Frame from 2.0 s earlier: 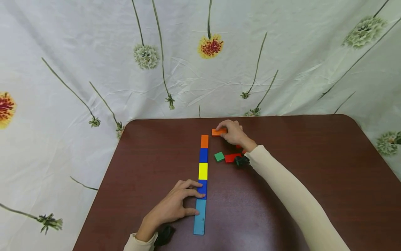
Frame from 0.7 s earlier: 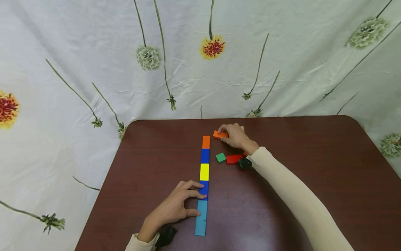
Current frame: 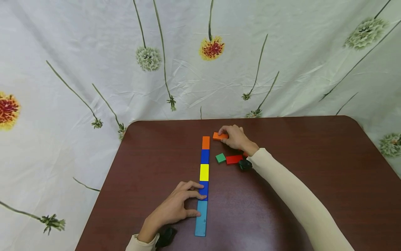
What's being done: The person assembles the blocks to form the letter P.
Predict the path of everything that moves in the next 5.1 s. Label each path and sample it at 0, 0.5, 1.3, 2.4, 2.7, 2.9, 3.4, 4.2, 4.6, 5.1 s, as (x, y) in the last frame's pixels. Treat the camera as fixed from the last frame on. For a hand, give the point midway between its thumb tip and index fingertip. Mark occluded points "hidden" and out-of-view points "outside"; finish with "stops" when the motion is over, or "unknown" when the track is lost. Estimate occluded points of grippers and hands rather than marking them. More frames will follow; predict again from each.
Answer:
right hand: (212, 137) (210, 138) (210, 137) (210, 138) (210, 138) (210, 138) (210, 137) (220, 135) (226, 135) (229, 137)

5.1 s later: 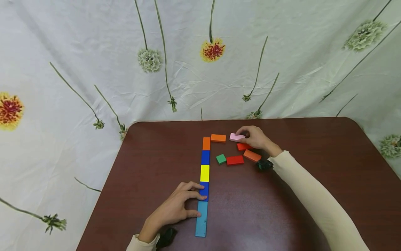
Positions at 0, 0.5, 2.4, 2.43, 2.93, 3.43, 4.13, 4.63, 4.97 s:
right hand: (230, 138) (230, 139) (226, 141) (226, 141) (226, 141) (226, 141) (234, 140) (238, 145) (239, 146)

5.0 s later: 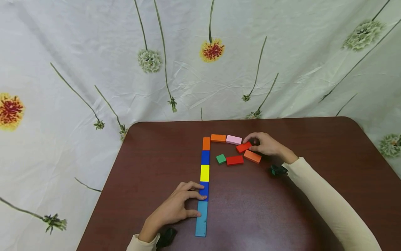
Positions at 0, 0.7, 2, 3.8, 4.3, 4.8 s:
right hand: (239, 146) (239, 149) (238, 149) (234, 156) stops

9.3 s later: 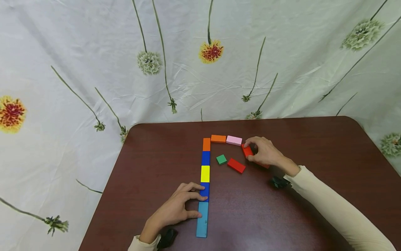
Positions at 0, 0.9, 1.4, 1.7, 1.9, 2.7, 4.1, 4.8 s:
light orange block: (263, 164) (263, 164) (263, 164) (263, 164) (263, 164) (262, 160) (259, 163) (252, 166)
right hand: (238, 152) (236, 158) (231, 162) (233, 164) (237, 164) (251, 162) (251, 166) (243, 167)

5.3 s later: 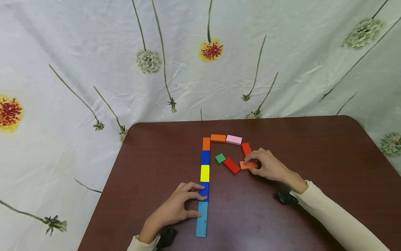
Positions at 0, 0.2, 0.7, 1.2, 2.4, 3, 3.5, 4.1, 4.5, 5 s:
right hand: (238, 166) (238, 166) (237, 165) (236, 165) (235, 165) (237, 165) (237, 165) (237, 165) (236, 165) (227, 164)

